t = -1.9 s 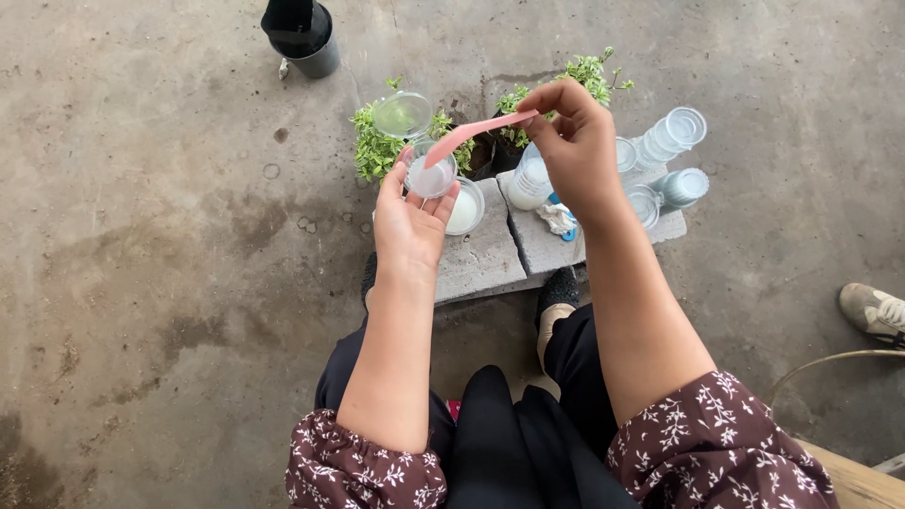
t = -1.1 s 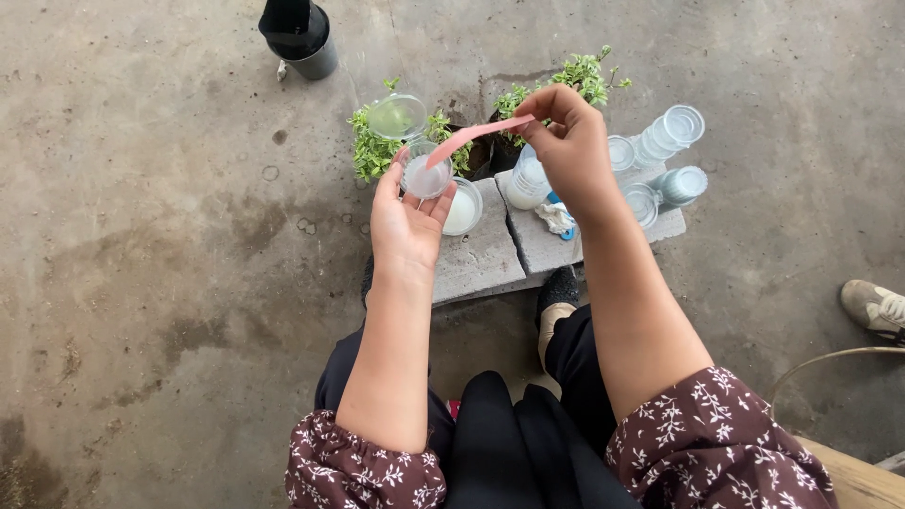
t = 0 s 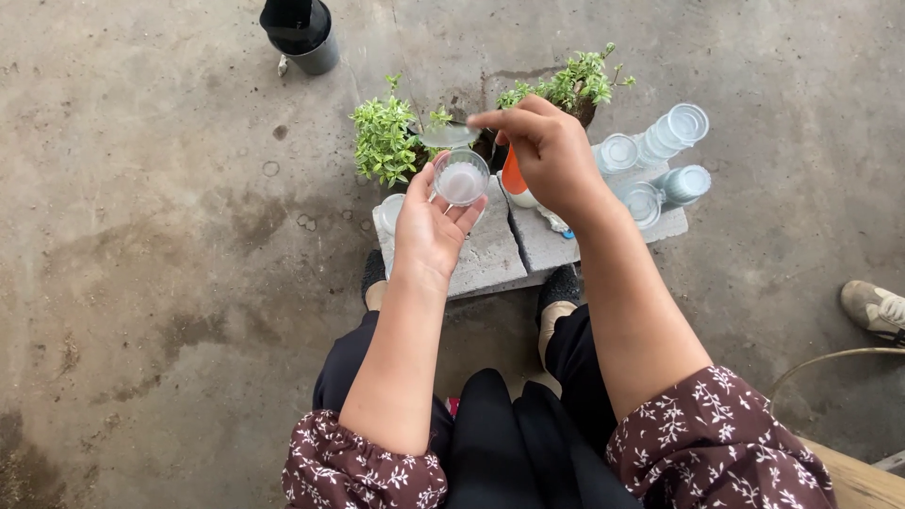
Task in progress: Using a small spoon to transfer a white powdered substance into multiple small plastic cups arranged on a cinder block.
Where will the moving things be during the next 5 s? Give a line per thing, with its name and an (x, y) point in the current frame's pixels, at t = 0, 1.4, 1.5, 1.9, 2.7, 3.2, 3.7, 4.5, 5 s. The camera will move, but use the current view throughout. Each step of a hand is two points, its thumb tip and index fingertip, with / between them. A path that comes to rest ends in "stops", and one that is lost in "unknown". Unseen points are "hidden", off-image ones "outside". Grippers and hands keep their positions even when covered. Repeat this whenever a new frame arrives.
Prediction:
orange plastic spoon: (512, 165) (516, 213) (513, 211) (492, 202) (468, 186) (491, 137) (472, 124) (458, 128) (463, 136)
small clear cup with hinged lid: (461, 178) (452, 170) (449, 170) (421, 164) (408, 166) (405, 166) (420, 163) stops
left hand: (430, 166)/(444, 156) (447, 168)/(432, 146) (443, 167)/(430, 148) (385, 146)/(400, 150) (348, 141)/(385, 150) (349, 153)/(378, 150) (365, 150)/(397, 146) (391, 161)/(397, 144) (392, 161)/(400, 144)
right hand: (517, 129)/(474, 123) (474, 150)/(483, 182) (475, 140)/(478, 171) (482, 159)/(472, 155) (478, 158)/(477, 159) (535, 101)/(525, 102) (516, 88)/(515, 86) (497, 117)/(494, 124) (509, 113)/(517, 119)

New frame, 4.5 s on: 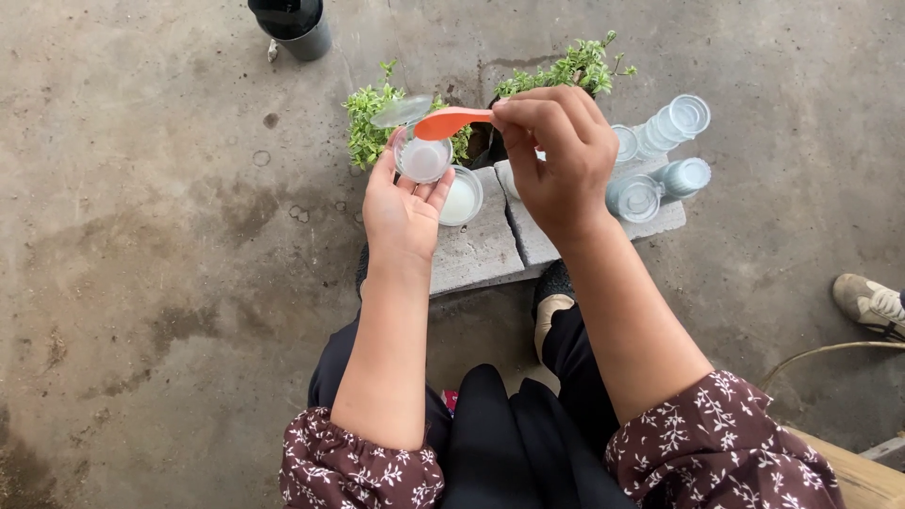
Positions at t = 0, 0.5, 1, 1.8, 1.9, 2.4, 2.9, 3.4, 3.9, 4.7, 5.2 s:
orange plastic spoon: (464, 117) (467, 126) (463, 112) (474, 120) (482, 111) (476, 172) (474, 174) (505, 112) (483, 106) (470, 121) (473, 121)
right hand: (505, 106)/(502, 114) (516, 102)/(525, 108) (518, 99)/(525, 110) (533, 109)/(536, 112) (539, 102)/(544, 97) (491, 151)/(495, 151) (494, 149)/(496, 149) (569, 85)/(559, 85) (553, 79)/(545, 79) (531, 101)/(525, 100) (534, 98)/(530, 97)

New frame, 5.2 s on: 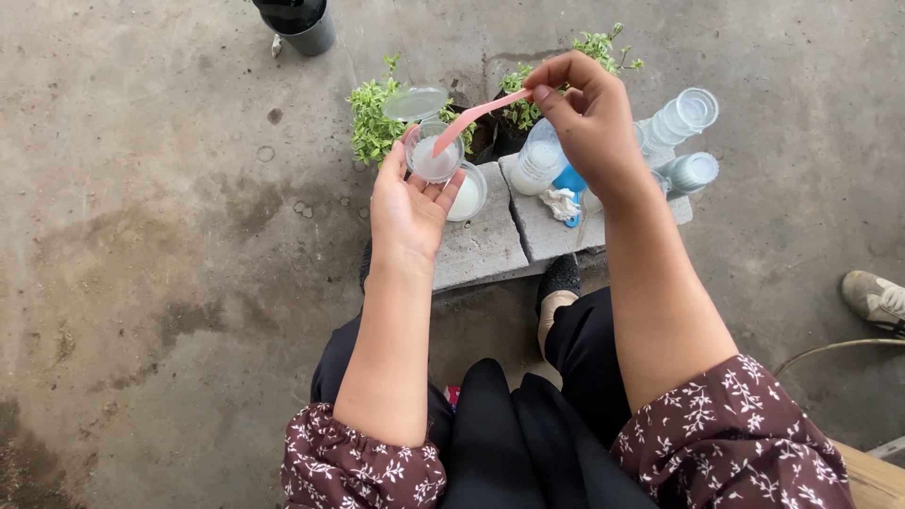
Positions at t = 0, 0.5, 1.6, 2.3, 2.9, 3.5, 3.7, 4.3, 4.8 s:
orange plastic spoon: (474, 113) (490, 101) (483, 155) (498, 100) (458, 111) (463, 117) (464, 115) (473, 111) (475, 105)
small clear cup with hinged lid: (434, 154) (422, 153) (410, 155) (420, 156) (426, 157) stops
left hand: (398, 144)/(410, 131) (387, 147)/(396, 132) (372, 145)/(384, 132) (386, 148)/(396, 137) (391, 145)/(404, 133) stops
right hand: (535, 89)/(530, 89) (555, 80)/(546, 79) (510, 124)/(506, 126) (568, 68)/(553, 68) (522, 92)/(514, 90) (524, 96)/(515, 97) (528, 93)/(521, 92) (535, 91)/(528, 89) (540, 89)/(534, 86)

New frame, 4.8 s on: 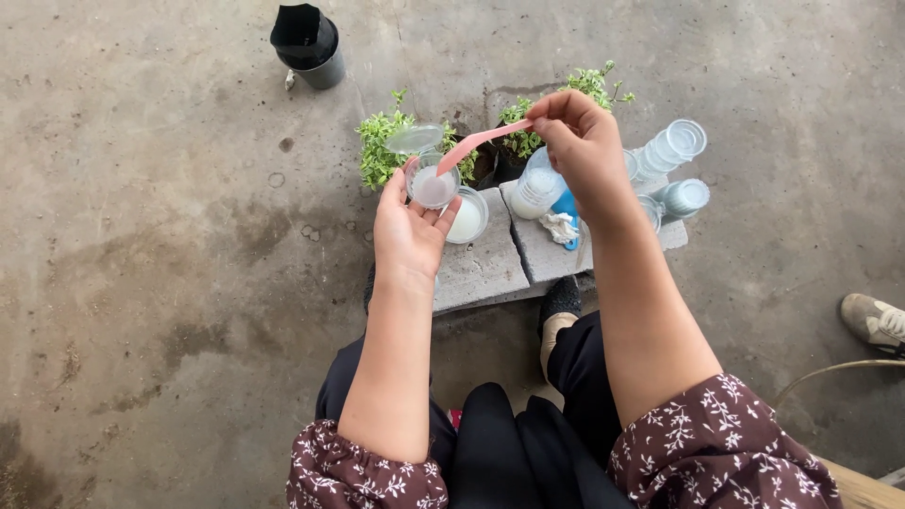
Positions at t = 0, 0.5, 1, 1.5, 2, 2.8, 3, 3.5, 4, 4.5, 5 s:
orange plastic spoon: (478, 137) (499, 127) (498, 177) (472, 199) (475, 195) (464, 149) (463, 149) (463, 148) (501, 146) (469, 199) (484, 206)
small clear cup with hinged lid: (433, 181) (429, 182) (425, 182) (426, 182) (422, 182) (429, 182) (428, 182) (428, 182) (421, 183) stops
left hand: (398, 173)/(411, 161) (395, 172)/(409, 162) (390, 172)/(403, 163) (389, 171)/(405, 160) (387, 172)/(401, 161) (397, 175)/(408, 162) (394, 174)/(407, 161) (391, 174)/(407, 161) (361, 166)/(399, 163) (364, 155)/(393, 167) (339, 161)/(393, 169)
right hand: (538, 123)/(532, 120) (564, 119)/(556, 111) (525, 147)/(520, 146) (482, 183)/(483, 184) (499, 166)/(496, 166) (513, 123)/(505, 124) (517, 124)/(508, 125) (514, 129)/(509, 125) (552, 120)/(541, 117) (478, 184)/(474, 186) (498, 197)/(489, 200)

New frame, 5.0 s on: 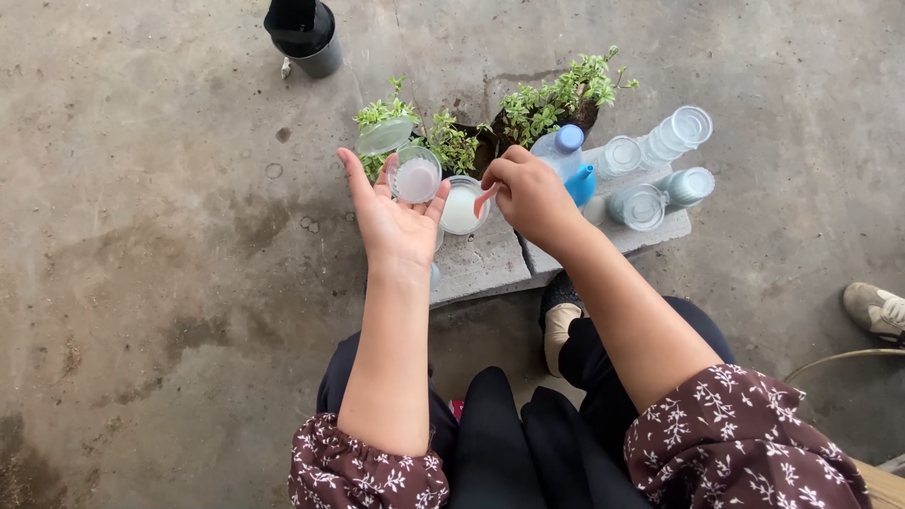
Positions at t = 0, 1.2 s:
orange plastic spoon: (486, 195) (496, 235)
left hand: (339, 148)/(394, 158) (401, 168)/(409, 156)
right hand: (501, 185)/(491, 189) (496, 260)/(493, 257)

